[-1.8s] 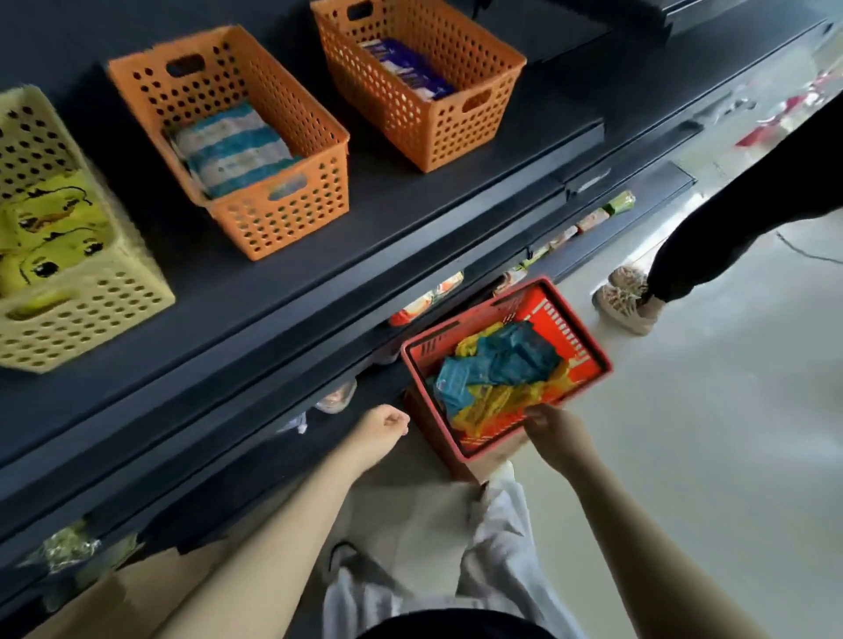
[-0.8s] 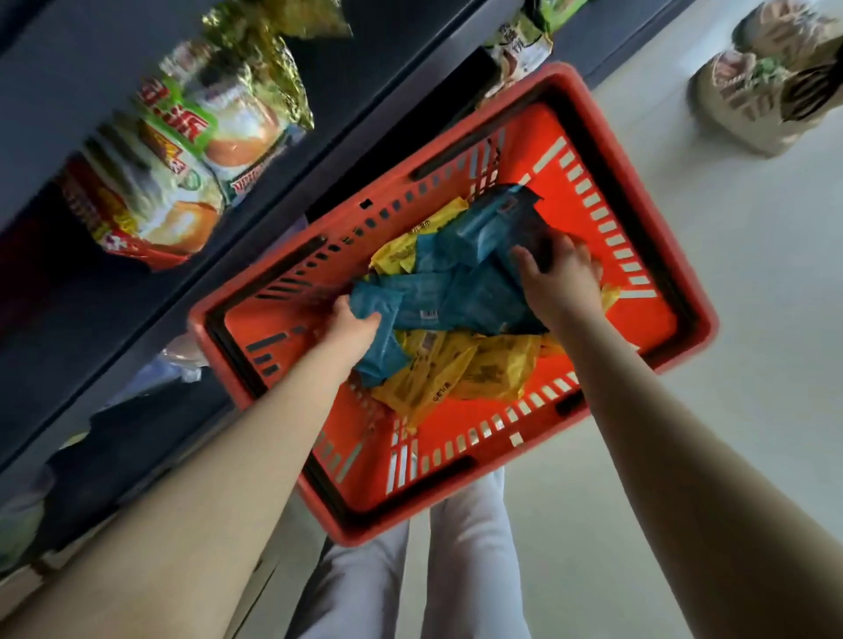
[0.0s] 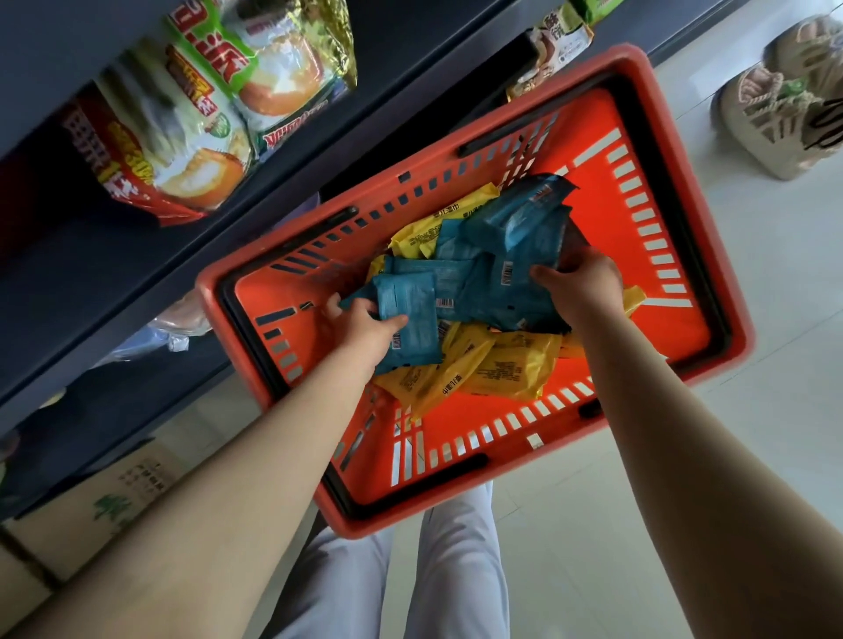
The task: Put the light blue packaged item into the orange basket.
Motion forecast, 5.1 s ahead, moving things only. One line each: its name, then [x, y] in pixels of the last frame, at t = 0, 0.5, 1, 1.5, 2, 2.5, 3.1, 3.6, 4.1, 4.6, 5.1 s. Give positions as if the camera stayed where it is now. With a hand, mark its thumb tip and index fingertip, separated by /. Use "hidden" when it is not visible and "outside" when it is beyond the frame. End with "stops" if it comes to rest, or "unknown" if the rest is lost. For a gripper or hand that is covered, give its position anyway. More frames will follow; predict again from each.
light blue wipes pack: [408, 318] [384, 353] hidden hidden hidden hidden hidden hidden hidden hidden hidden
light blue wipes pack: [527, 270] [593, 334] hidden hidden hidden hidden hidden hidden hidden hidden hidden
left hand: [405, 312]/[384, 310] [371, 350]/[366, 336] unknown
right hand: [531, 265]/[549, 268] [585, 385]/[594, 347] unknown

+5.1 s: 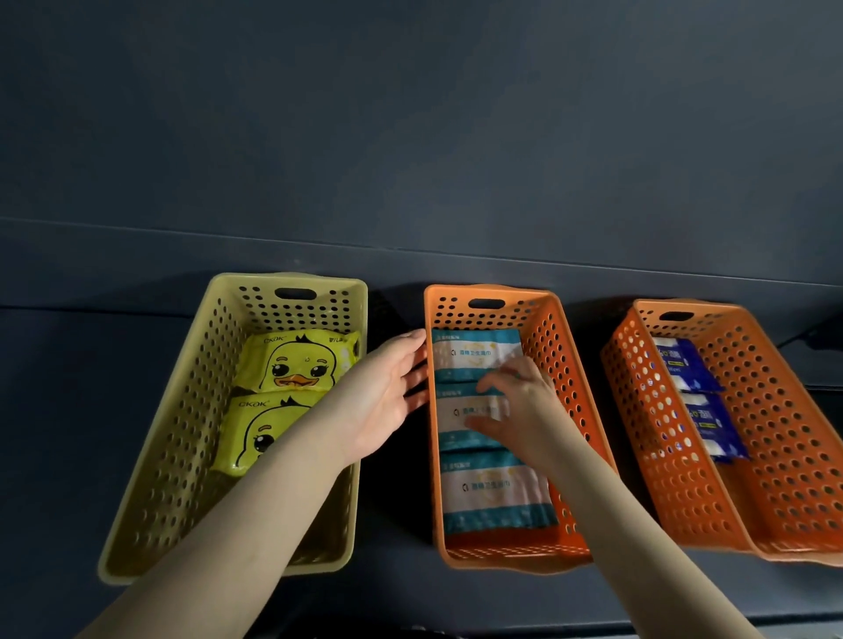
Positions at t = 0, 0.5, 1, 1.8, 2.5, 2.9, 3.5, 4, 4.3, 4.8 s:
left hand: [427, 333]/[446, 329] [411, 329]/[417, 332] outside outside outside/[490, 630] outside/[486, 636] outside outside outside outside/[371, 612]
right hand: [466, 420]/[477, 383] [471, 421]/[478, 379] outside outside outside outside outside outside outside outside

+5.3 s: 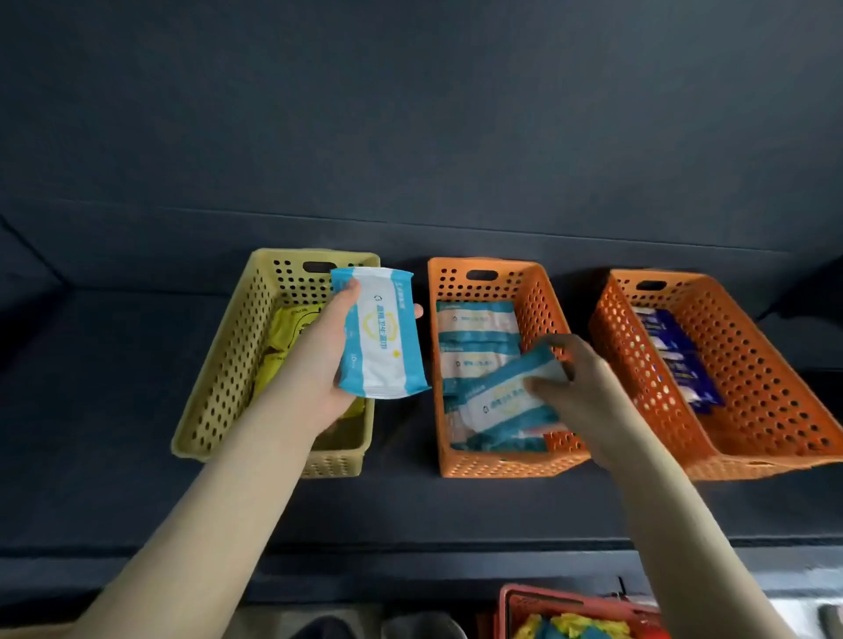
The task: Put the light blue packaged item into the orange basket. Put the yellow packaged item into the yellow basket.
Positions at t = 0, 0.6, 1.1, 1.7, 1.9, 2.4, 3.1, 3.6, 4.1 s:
light blue wipes pack: [379, 332] [409, 301] [415, 304] [510, 284] [488, 296] [469, 315] [481, 320] stops
light blue wipes pack: [507, 398] [482, 422] [482, 419] [496, 417] stops
left hand: [361, 285]/[391, 290] [396, 260]/[412, 269] [398, 260]/[417, 268] [429, 281]/[421, 260] [437, 284]/[427, 275] [431, 286]/[431, 280] [398, 381]/[417, 363] outside outside
right hand: [525, 382]/[531, 338] [480, 421]/[494, 388] [478, 419]/[494, 388] [527, 279]/[534, 274] [506, 280]/[513, 273] [474, 313]/[489, 290] [581, 414]/[604, 374] outside outside

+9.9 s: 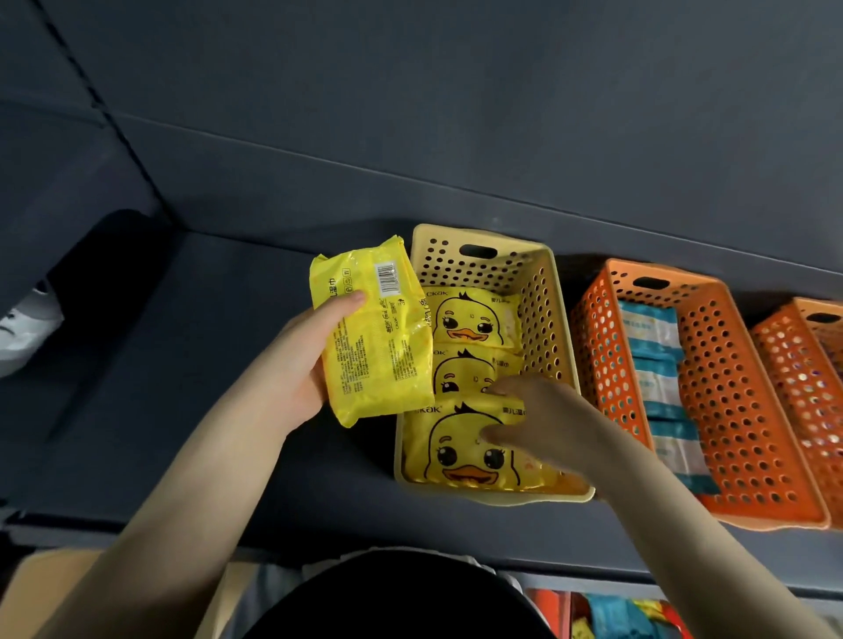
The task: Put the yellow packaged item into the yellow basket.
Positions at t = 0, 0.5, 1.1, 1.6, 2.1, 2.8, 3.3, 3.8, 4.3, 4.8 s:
yellow duck wipes pack: [373, 331] [393, 322] [394, 324] [394, 325] [416, 324] [511, 355] [492, 295] [474, 309] [469, 317] [477, 322]
yellow duck wipes pack: [472, 445] [476, 451] [472, 467] stops
left hand: [368, 294]/[377, 294] [388, 287]/[400, 287] [390, 288]/[400, 283] [389, 287]/[397, 286] [398, 263]/[420, 279] [495, 277]/[478, 285] [429, 282]/[418, 233] [424, 283]/[418, 233] [426, 279]/[424, 228] [439, 276]/[429, 227]
right hand: [479, 431]/[480, 379] [461, 411]/[443, 398] [455, 437]/[438, 426] [454, 466]/[451, 441] [489, 313]/[465, 274] [518, 309]/[492, 314] [502, 299]/[552, 271] [481, 315]/[522, 270] [463, 325]/[469, 289] [545, 316]/[555, 278]

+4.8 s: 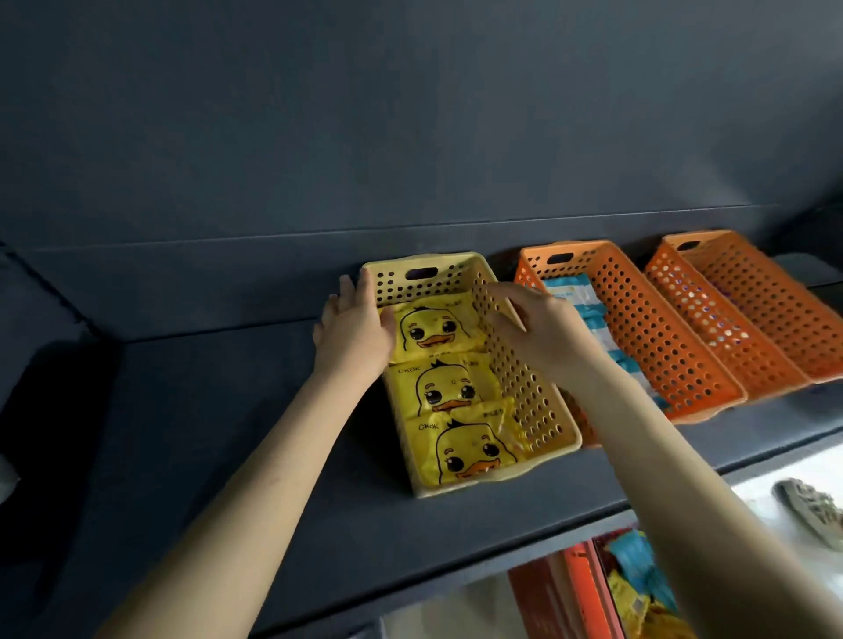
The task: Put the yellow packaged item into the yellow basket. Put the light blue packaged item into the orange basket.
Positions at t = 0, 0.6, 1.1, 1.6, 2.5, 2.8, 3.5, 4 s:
light blue wipes pack: hidden [640, 558] [640, 558] [640, 558] [645, 566] [735, 602] outside outside
light blue wipes pack: hidden [696, 577] [696, 577] [696, 577] [711, 569] [809, 592] outside outside
left hand: [389, 306]/[365, 267] outside outside [664, 601]/[668, 605] [646, 564]/[641, 567] [721, 578]/[721, 577] outside outside/[729, 609]
right hand: [490, 309]/[486, 277] outside outside [772, 622]/[757, 615] [727, 572]/[721, 569] [833, 600]/[837, 600] outside outside

